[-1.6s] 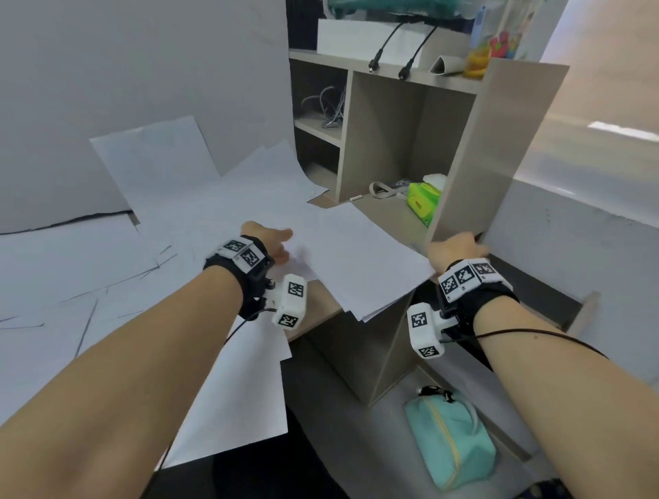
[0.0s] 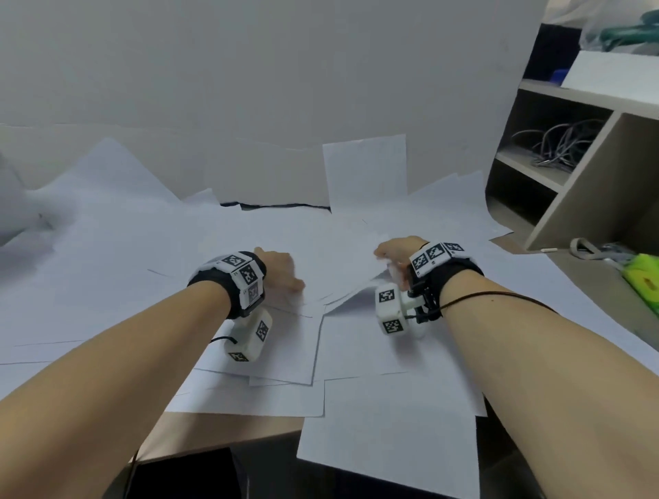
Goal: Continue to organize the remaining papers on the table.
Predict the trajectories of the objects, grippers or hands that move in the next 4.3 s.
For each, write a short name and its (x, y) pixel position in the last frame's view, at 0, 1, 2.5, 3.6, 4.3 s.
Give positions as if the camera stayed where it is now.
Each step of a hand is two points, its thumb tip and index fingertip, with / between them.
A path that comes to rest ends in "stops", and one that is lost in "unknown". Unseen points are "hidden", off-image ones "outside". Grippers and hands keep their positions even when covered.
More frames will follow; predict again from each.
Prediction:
loose bundle of white papers: (329, 268) (329, 251) (306, 208) (240, 208) (248, 207)
handful of white sheets: hidden hidden hidden (350, 275) (389, 210)
left hand: (302, 276)/(284, 266) (265, 294)/(240, 265) (282, 240)/(266, 235) (222, 238)/(231, 232) (234, 239)/(241, 232)
right hand: (375, 254)/(385, 252) (435, 218)/(446, 211) (365, 237)/(377, 228) (355, 256)/(378, 266) (427, 191)/(424, 189)

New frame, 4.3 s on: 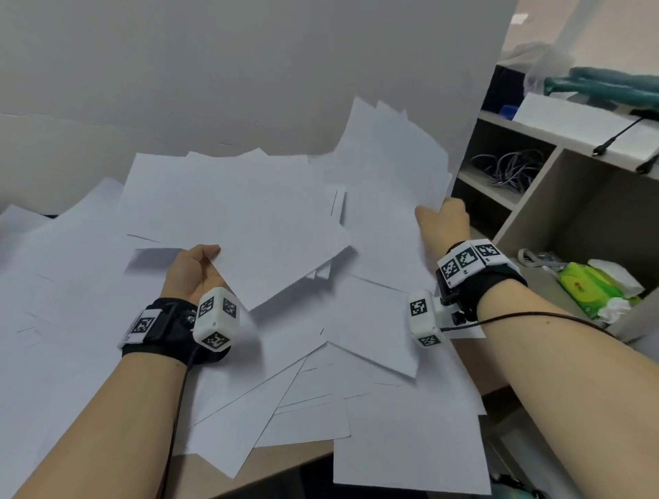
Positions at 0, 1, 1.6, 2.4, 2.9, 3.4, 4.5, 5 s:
loose bundle of white papers: (242, 221) (309, 238) (302, 274) (281, 271) (265, 255) (289, 245) (276, 263) (282, 263)
handful of white sheets: (386, 226) (357, 206) hidden hidden hidden hidden hidden hidden
left hand: (231, 256)/(230, 246) (252, 262)/(264, 255) (246, 286)/(254, 271) (245, 266)/(250, 266) (224, 271)/(223, 259) (226, 248)/(225, 245) (216, 259)/(215, 253) (215, 265)/(217, 269)
right hand: (423, 210)/(418, 208) (400, 227)/(399, 233) (373, 272)/(373, 271) (316, 277)/(333, 264) (341, 238)/(351, 230) (364, 239)/(364, 236) (358, 250)/(365, 265) (381, 253)/(376, 252)

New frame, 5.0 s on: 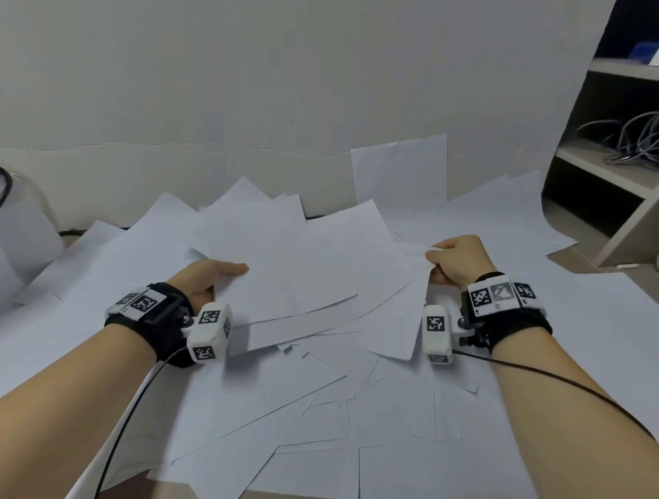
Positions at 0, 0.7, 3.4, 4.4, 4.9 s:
loose bundle of white papers: (314, 273) (312, 279) (297, 278) (298, 288) (284, 289)
left hand: (247, 275)/(250, 278) (253, 289)/(251, 290) (271, 263)/(269, 279) (233, 314)/(236, 289) (228, 312)/(233, 290)
right hand: (434, 261)/(426, 260) (416, 300)/(409, 296) (330, 319)/(327, 306) (407, 232)/(408, 233) (390, 227)/(392, 251)

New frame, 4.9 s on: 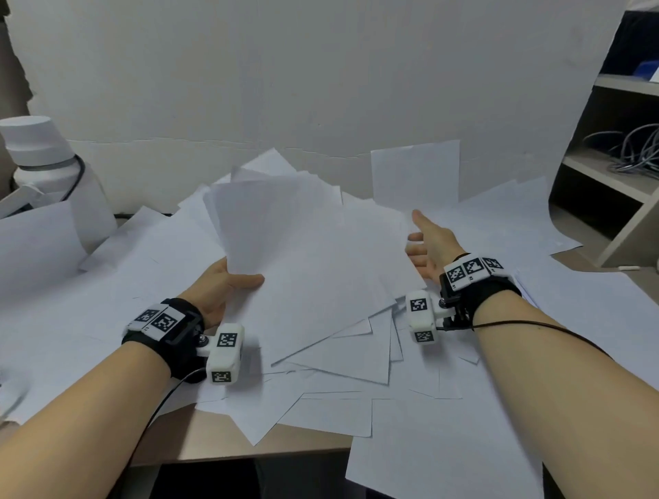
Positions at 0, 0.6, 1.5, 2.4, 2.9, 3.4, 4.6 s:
loose bundle of white papers: (309, 268) (315, 263) (314, 260) (315, 248) (319, 255) (304, 254) (291, 256)
left hand: (261, 284)/(265, 266) (268, 282)/(273, 264) (304, 285)/(302, 288) (264, 279)/(270, 260) (277, 264)/(267, 267) (260, 248)/(257, 247) (253, 256)/(254, 245)
right hand: (405, 218)/(406, 239) (420, 223)/(420, 231) (366, 297)/(359, 298) (424, 208)/(406, 223) (382, 234)/(383, 228) (377, 233)/(377, 234) (414, 237)/(415, 234)

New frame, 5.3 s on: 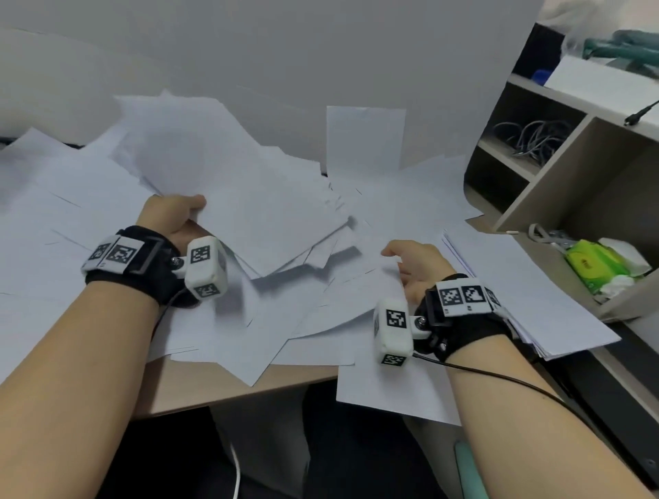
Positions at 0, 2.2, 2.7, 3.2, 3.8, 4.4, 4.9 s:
loose bundle of white papers: (237, 190) (247, 202) (268, 233) (282, 226) (258, 186) (273, 206) (286, 224)
handful of white sheets: (355, 288) (384, 214) (327, 185) hidden hidden hidden hidden
few white sheets: hidden hidden hidden hidden (382, 207) (376, 142) (405, 56)
left hand: (207, 207)/(204, 204) (227, 208)/(236, 203) (229, 189)/(251, 198) (241, 232)/(241, 229) (218, 213)/(221, 219) (228, 218)/(230, 222) (239, 231)/(241, 225)
right hand: (381, 255)/(390, 257) (377, 248)/(381, 248) (362, 237)/(364, 223) (333, 240)/(333, 234) (370, 226)/(389, 225) (424, 144)/(426, 148) (462, 58)/(451, 76)

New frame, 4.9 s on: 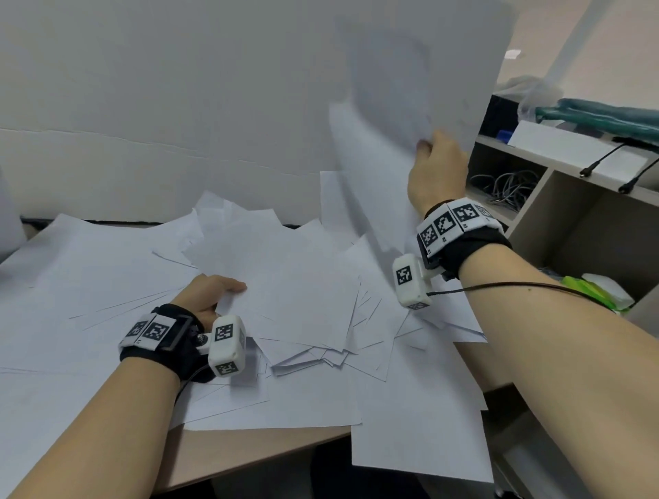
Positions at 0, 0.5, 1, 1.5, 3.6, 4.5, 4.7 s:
loose bundle of white papers: (288, 283) (282, 293) (288, 286) (283, 285) (274, 298) (269, 289) (267, 288)
few white sheets: (383, 139) (326, 202) hidden hidden hidden hidden hidden
left hand: (245, 293)/(246, 286) (246, 277)/(253, 280) (247, 288)/(247, 283) (243, 283)/(248, 275) (253, 252)/(219, 265) (217, 254)/(202, 269) (216, 258)/(189, 272)
right hand: (430, 141)/(423, 154) (372, 223)/(381, 229) (336, 287)/(334, 292) (360, 259)/(360, 258) (309, 259)/(307, 256) (335, 255)/(331, 251) (341, 242)/(337, 240)

